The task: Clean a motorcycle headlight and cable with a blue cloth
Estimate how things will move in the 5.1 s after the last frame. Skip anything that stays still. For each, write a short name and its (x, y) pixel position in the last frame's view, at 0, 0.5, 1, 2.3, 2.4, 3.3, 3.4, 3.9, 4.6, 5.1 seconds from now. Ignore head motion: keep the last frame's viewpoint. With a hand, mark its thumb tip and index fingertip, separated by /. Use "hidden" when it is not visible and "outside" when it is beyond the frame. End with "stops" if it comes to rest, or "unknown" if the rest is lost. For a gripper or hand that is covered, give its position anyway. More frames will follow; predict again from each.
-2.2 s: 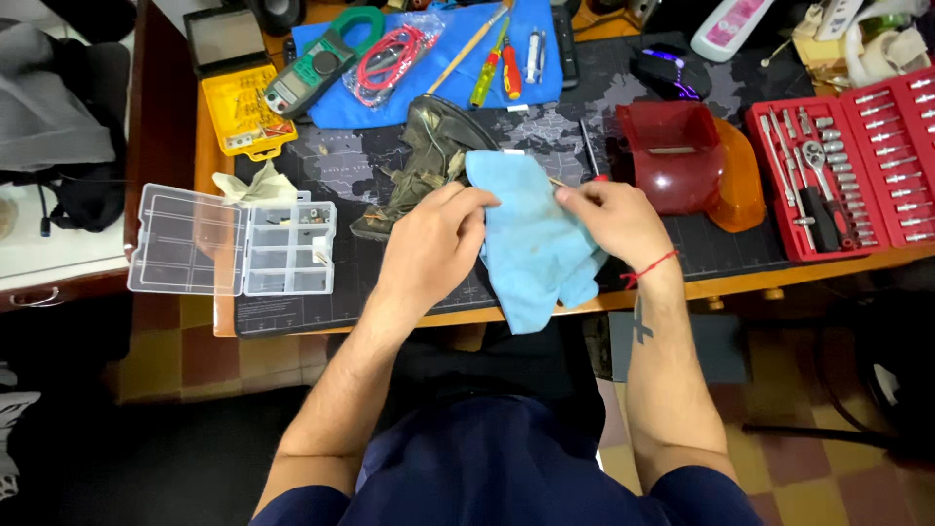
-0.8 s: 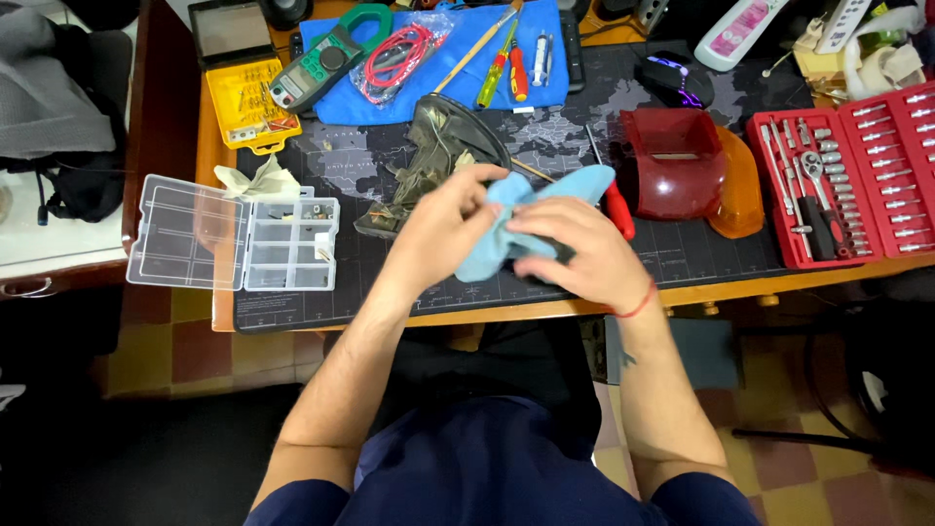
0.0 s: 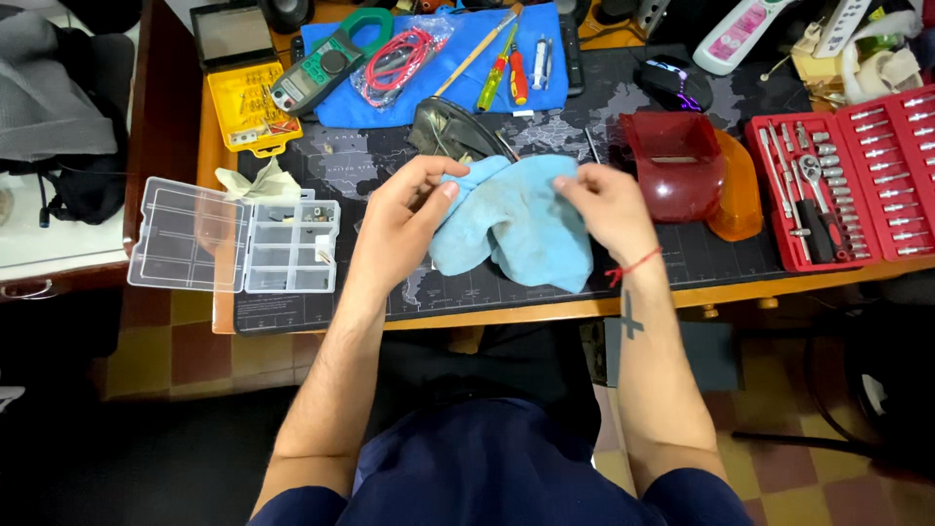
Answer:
light blue cloth: (514, 219) (525, 179) (554, 180) (502, 192) (506, 184) (513, 211) (534, 204) (504, 196) (473, 185) (522, 165)
black motorcycle light housing with cable: (450, 146) (450, 146) (450, 146) (450, 146) (450, 146) (450, 146) (450, 146) (416, 167) (407, 172) (396, 180)
left hand: (446, 190)/(466, 173) (386, 176)/(391, 150) (376, 180)/(389, 181) (473, 202)/(395, 108) (481, 222)/(407, 114) (462, 202)/(461, 184) (484, 221)/(473, 188) (433, 221)/(427, 198) (439, 200)/(448, 192) (419, 205)/(435, 190)
right hand: (555, 184)/(562, 196) (721, 138)/(701, 129) (697, 152)/(710, 110) (550, 186)/(588, 131) (566, 174)/(580, 145) (515, 240)/(529, 188) (527, 222)/(550, 173) (528, 201)/(499, 169) (505, 196)/(465, 163) (551, 168)/(513, 140)

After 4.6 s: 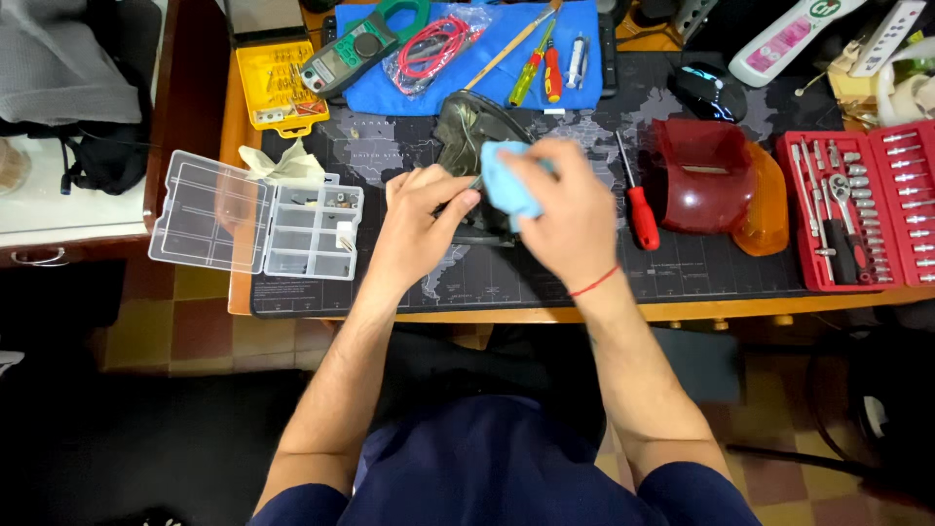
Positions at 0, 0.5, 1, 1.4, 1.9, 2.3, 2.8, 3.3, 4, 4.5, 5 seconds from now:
light blue cloth: (508, 181) (561, 164) (516, 212) (558, 196) (535, 191) (513, 200) (519, 196) (518, 200) (537, 212) (537, 214) (518, 223)
black motorcycle light housing with cable: (470, 167) (477, 175) (470, 179) (479, 188) (479, 187) (473, 188) (474, 191) (475, 189) (483, 199) stops
left hand: (472, 194)/(482, 187) (454, 198)/(472, 184) (481, 206)/(477, 184) (465, 195)/(464, 161) (476, 203)/(468, 181) (464, 191)/(477, 178) (455, 191)/(468, 179) (476, 206)/(479, 199) (466, 190)/(474, 174) (471, 194)/(479, 177) (483, 198)/(478, 168)
right hand: (539, 194)/(503, 158) (590, 170)/(555, 138) (542, 202)/(501, 172) (591, 187)/(563, 149) (564, 182)/(531, 165) (523, 205)/(482, 193) (541, 179)/(512, 170) (530, 210)/(485, 194) (562, 215)/(534, 164) (556, 212)/(532, 170) (521, 218)/(505, 187)

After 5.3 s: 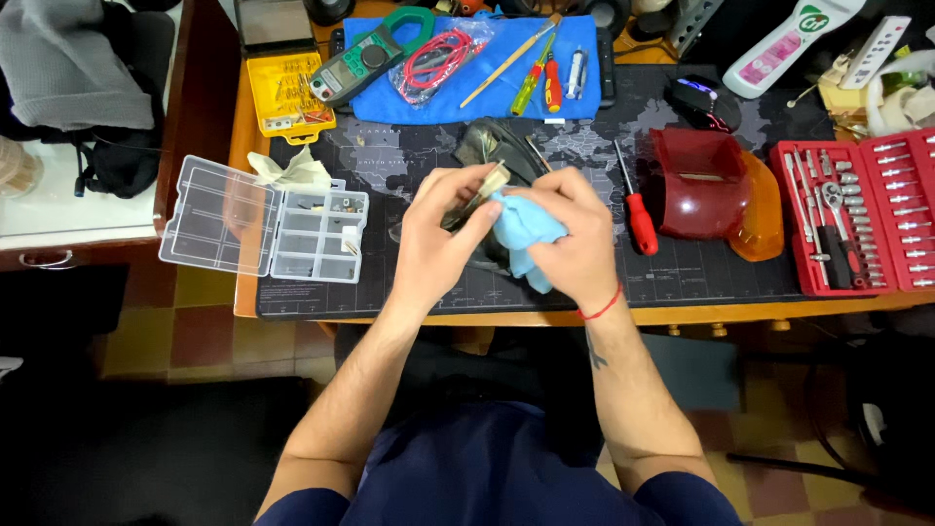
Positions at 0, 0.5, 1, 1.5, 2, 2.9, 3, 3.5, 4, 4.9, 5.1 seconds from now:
light blue cloth: (526, 231) (519, 237) (496, 253) (576, 192) (511, 217) (512, 221) (515, 222) (518, 217) (507, 221) (536, 213) (531, 214)
left hand: (495, 205)/(490, 165) (480, 202)/(498, 181) (461, 198)/(484, 184) (462, 162)/(460, 145) (459, 141)/(456, 131) (460, 179)/(464, 174) (458, 180)/(466, 176) (455, 192)/(454, 176) (460, 196)/(457, 182) (470, 210)/(466, 191) (471, 202)/(467, 190)
right hand: (524, 217)/(506, 194) (517, 231)/(499, 199) (497, 248)/(473, 223) (592, 210)/(577, 162) (514, 234)/(485, 234) (520, 243)/(471, 243) (535, 244)/(484, 247) (523, 248)/(486, 254) (503, 249)/(460, 255) (538, 233)/(498, 235) (521, 250)/(485, 255)

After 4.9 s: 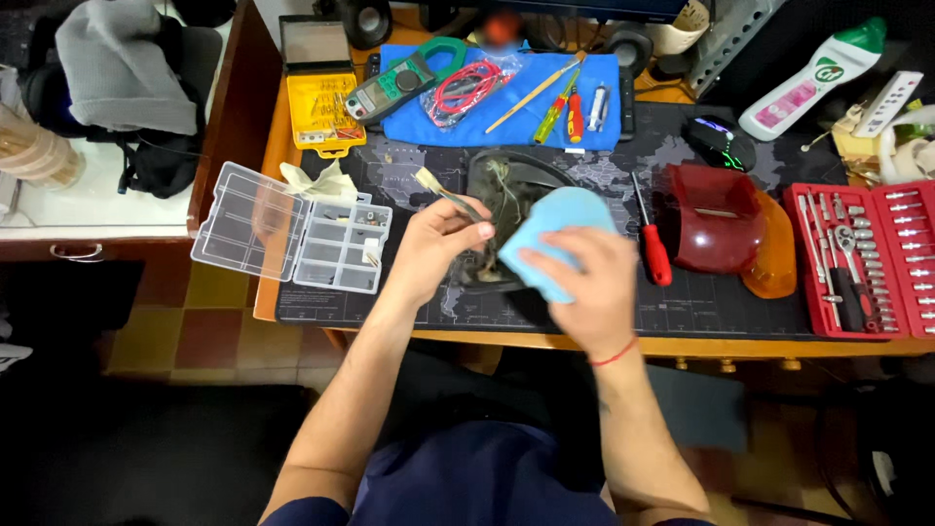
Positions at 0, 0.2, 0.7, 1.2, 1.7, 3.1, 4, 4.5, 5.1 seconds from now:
light blue cloth: (558, 238) (552, 239) (565, 235) (559, 237) (569, 229) (630, 228) (575, 254) (578, 254) (562, 264)
black motorcycle light housing with cable: (514, 216) (520, 213) (519, 214) (518, 215) (517, 215) (522, 224) (544, 211) stops
left hand: (492, 231)/(488, 213) (493, 224)/(490, 212) (478, 222)/(476, 211) (452, 216)/(452, 210) (452, 216)/(455, 213) (538, 274)/(549, 255) (479, 231)/(484, 202) (486, 240)/(491, 220) (513, 309)/(492, 233)
right hand: (559, 258)/(520, 257) (540, 273)/(505, 275) (552, 276)/(515, 270) (527, 282)/(508, 274) (548, 274)/(520, 273) (650, 235)/(637, 197) (568, 264)/(554, 242) (594, 257)/(577, 230) (520, 293)/(508, 272)

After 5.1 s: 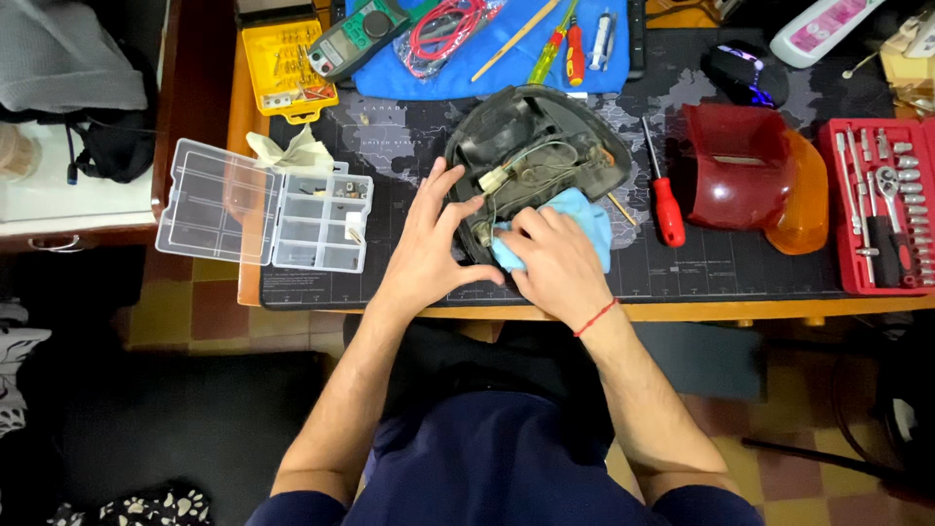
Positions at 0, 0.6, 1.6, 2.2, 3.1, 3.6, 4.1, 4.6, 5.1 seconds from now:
light blue cloth: (562, 231) (596, 238) (541, 236) (539, 231) (548, 221) (559, 215) (587, 203) (561, 210) (551, 212)
black motorcycle light housing with cable: (532, 169) (517, 165) (511, 159) (508, 159) (467, 152) stops
left hand: (508, 285)/(482, 202) (501, 278)/(468, 197) (487, 271)/(462, 201) (482, 271)/(457, 203) (472, 249)/(457, 199) (468, 230)/(465, 198) stops
right hand: (518, 264)/(503, 242) (609, 246)/(586, 207) (523, 262)/(486, 246) (528, 254)/(485, 241) (525, 251)/(488, 244) (522, 235)/(498, 230) (578, 229)/(537, 202) (534, 246)/(503, 236) (510, 238)/(497, 212)

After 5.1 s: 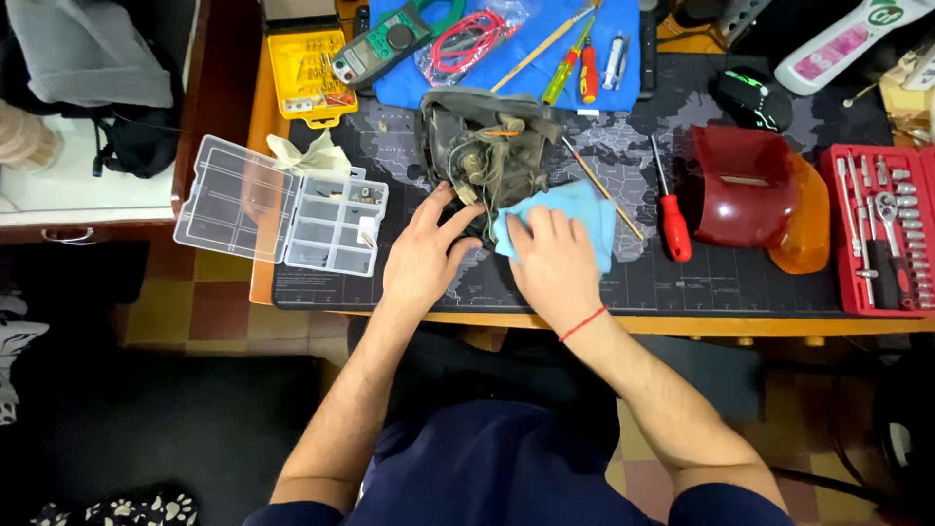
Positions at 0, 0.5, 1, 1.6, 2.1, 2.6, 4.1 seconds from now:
light blue cloth: (562, 224) (564, 222) (568, 219) (560, 238) (546, 230) (563, 227) (612, 202)
left hand: (479, 238)/(483, 207) (479, 239)/(477, 206) (480, 239)/(480, 207) (479, 239)/(477, 207) (478, 239)/(477, 207) (476, 239)/(475, 207) (460, 225)/(480, 208)
right hand: (522, 248)/(510, 222) (540, 260)/(517, 243) (531, 250)/(513, 224) (568, 265)/(545, 247) (517, 256)/(510, 226) (553, 271)/(524, 254) (607, 226)/(590, 208)

